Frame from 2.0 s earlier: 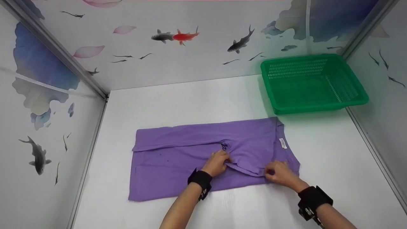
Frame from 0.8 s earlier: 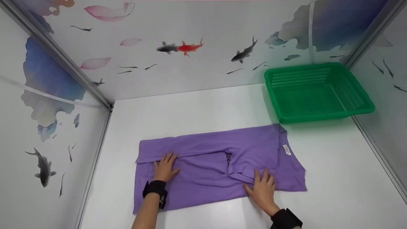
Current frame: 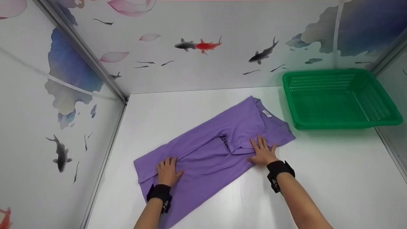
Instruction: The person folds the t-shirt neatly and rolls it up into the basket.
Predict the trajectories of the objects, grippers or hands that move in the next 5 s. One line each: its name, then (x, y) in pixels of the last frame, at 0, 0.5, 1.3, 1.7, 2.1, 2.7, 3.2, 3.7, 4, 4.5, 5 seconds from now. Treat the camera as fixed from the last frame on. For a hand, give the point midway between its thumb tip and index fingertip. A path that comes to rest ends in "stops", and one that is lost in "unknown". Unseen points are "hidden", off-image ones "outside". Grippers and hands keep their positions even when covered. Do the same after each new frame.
purple t-shirt: (210, 156) (211, 157) (224, 156) (236, 158) (238, 158) (250, 161) stops
left hand: (183, 164) (192, 155) (211, 162) (219, 157) (224, 158) (235, 161) (234, 172) (230, 199) (228, 223) outside (224, 220)
right hand: (252, 149) (243, 153) (254, 144) (259, 152) (254, 161) (272, 158) (277, 172) (281, 203) (281, 227) outside (292, 223)

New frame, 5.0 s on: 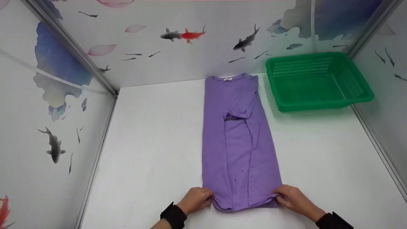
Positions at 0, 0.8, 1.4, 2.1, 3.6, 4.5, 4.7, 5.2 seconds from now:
purple t-shirt: (238, 145) (237, 135) (237, 130) (237, 130) (237, 133) (235, 131) stops
left hand: (215, 197) (215, 164) (214, 151) (210, 153) (212, 176) (209, 153) (209, 148) (209, 144)
right hand: (277, 195) (273, 164) (269, 147) (270, 152) (276, 174) unknown

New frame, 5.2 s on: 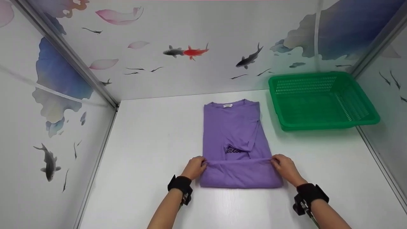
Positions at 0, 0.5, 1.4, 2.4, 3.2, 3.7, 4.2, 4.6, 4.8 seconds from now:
left hand: (210, 163) (209, 160) (214, 180) (211, 183) (208, 173) (208, 158) stops
right hand: (273, 161) (272, 159) (275, 181) (277, 181) (280, 172) (275, 156) (271, 152) stops

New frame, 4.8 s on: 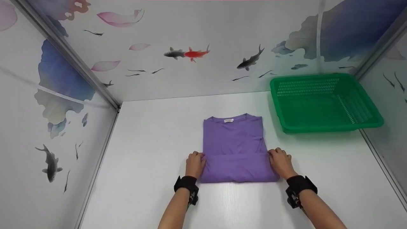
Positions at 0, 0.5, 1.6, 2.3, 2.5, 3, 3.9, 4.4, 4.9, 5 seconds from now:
purple t-shirt: (236, 150) (235, 150) (236, 150) (237, 163) (236, 158) (236, 156) stops
left hand: (208, 157) (210, 172) (211, 177) (208, 184) (209, 177) (209, 157) (210, 150) (212, 163) (211, 171) (211, 171)
right hand: (271, 154) (276, 172) (272, 177) (279, 184) (278, 175) (272, 153) (267, 147) (269, 162) (270, 169) (270, 168)

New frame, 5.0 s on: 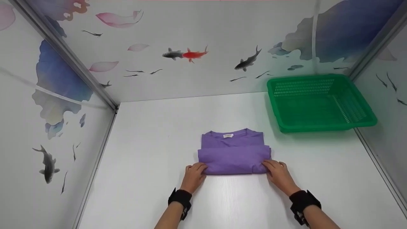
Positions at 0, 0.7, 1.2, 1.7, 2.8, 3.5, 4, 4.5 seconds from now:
purple t-shirt: (233, 153) (234, 157) (236, 169) (234, 160) (234, 157) (234, 158) (235, 157) (253, 133)
left hand: (210, 171) (209, 171) (208, 178) (206, 152) (206, 154) (213, 161) (210, 155) (224, 132)
right hand: (267, 167) (269, 169) (273, 174) (266, 146) (269, 149) (263, 158) (266, 154) (288, 134)

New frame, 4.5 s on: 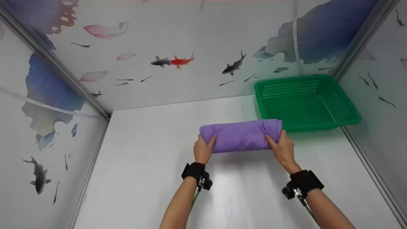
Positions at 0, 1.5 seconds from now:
purple t-shirt: (240, 135) (304, 114)
left hand: (213, 135) (280, 118)
right hand: (274, 135) (335, 108)

